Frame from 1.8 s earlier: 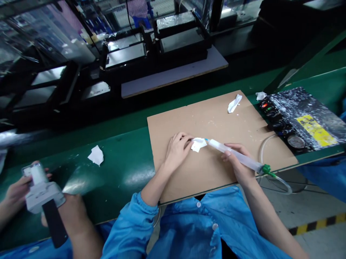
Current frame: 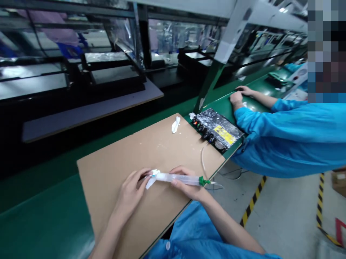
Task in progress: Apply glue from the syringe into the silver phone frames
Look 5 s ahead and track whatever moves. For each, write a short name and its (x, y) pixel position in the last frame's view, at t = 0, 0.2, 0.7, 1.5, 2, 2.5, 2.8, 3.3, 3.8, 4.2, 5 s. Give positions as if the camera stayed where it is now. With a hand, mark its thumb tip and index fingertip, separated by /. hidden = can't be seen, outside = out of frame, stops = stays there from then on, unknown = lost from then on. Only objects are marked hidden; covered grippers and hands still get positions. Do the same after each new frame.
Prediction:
translucent glue syringe: (178, 179) (177, 177) (176, 177) (176, 176) (176, 176) (184, 178) (194, 180) (191, 179) (217, 156) (215, 153) (216, 150)
silver phone frame: hidden hidden hidden hidden (90, 182) (90, 182) (91, 186) (95, 184) (177, 184) (175, 177) (179, 174)
left hand: (148, 175)/(149, 172) (147, 174)/(148, 172) (147, 173)/(145, 172) (146, 173)/(144, 171) (145, 172)/(143, 170) (139, 173)/(142, 167) (96, 183)/(88, 175) (107, 188)/(83, 179) (160, 188)/(171, 166) (193, 191)/(191, 170) (190, 181)/(197, 177)
right hand: (170, 183)/(168, 175) (168, 182)/(167, 174) (169, 181)/(166, 173) (168, 181)/(167, 173) (168, 181)/(167, 173) (177, 181)/(176, 176) (182, 181)/(182, 174) (180, 181)/(180, 175) (216, 151)/(209, 147) (211, 149)/(206, 145) (214, 146)/(208, 143)

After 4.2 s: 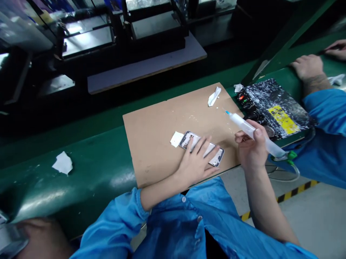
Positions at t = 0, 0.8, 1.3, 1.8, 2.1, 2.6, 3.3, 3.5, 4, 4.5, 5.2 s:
translucent glue syringe: (257, 135) (261, 132) (244, 135) (244, 140) (246, 139) stops
silver phone frame: (202, 148) (206, 147) (208, 156) (207, 153) stops
left hand: (214, 166)/(218, 147) (214, 157)/(222, 154) (208, 162)/(214, 151) (211, 160)/(217, 151) stops
right hand: (254, 130)/(246, 124) (260, 127)/(251, 121) (220, 132)/(226, 132) (216, 136)/(222, 137) stops

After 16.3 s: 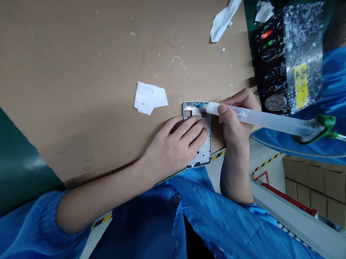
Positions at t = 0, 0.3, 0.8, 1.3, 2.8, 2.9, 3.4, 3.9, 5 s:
translucent glue syringe: (261, 119) (261, 119) (263, 119) (262, 119) (260, 120) (260, 120) (244, 120) (246, 117) (253, 122)
left hand: (194, 142)/(205, 130) (195, 143)/(204, 130) (196, 142)/(205, 130) (195, 142)/(204, 130) (194, 142)/(204, 130) (193, 142)/(202, 130) (177, 110)/(174, 79) (165, 90)/(163, 87) outside
right hand: (218, 106)/(223, 110) (218, 105)/(223, 110) (218, 106)/(222, 111) (219, 106)/(222, 111) (216, 107)/(221, 112) (218, 106)/(221, 111) (222, 99)/(216, 106) (237, 95)/(223, 103) (233, 102)/(231, 108)

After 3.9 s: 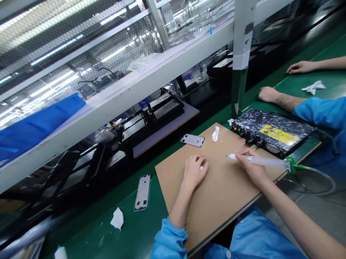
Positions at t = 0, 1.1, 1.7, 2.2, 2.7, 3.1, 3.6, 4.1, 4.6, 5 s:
translucent glue syringe: (258, 160) (268, 162) (265, 160) (257, 163) stops
silver phone frame: (143, 192) (154, 182) (233, 187) (237, 187) stops
left hand: (207, 163)/(207, 162) (159, 185)/(147, 178) (237, 191)/(246, 188) (245, 195)/(251, 189) (246, 195)/(252, 188) (245, 193)/(252, 187) (246, 195)/(253, 187) (246, 196)/(252, 188) (246, 194)/(252, 187) (245, 194)/(251, 187)
right hand: (234, 153)/(240, 158) (239, 156)/(249, 158) (240, 152)/(247, 156) (231, 168)/(236, 166) (230, 168)/(236, 168) (230, 167)/(238, 168) stops

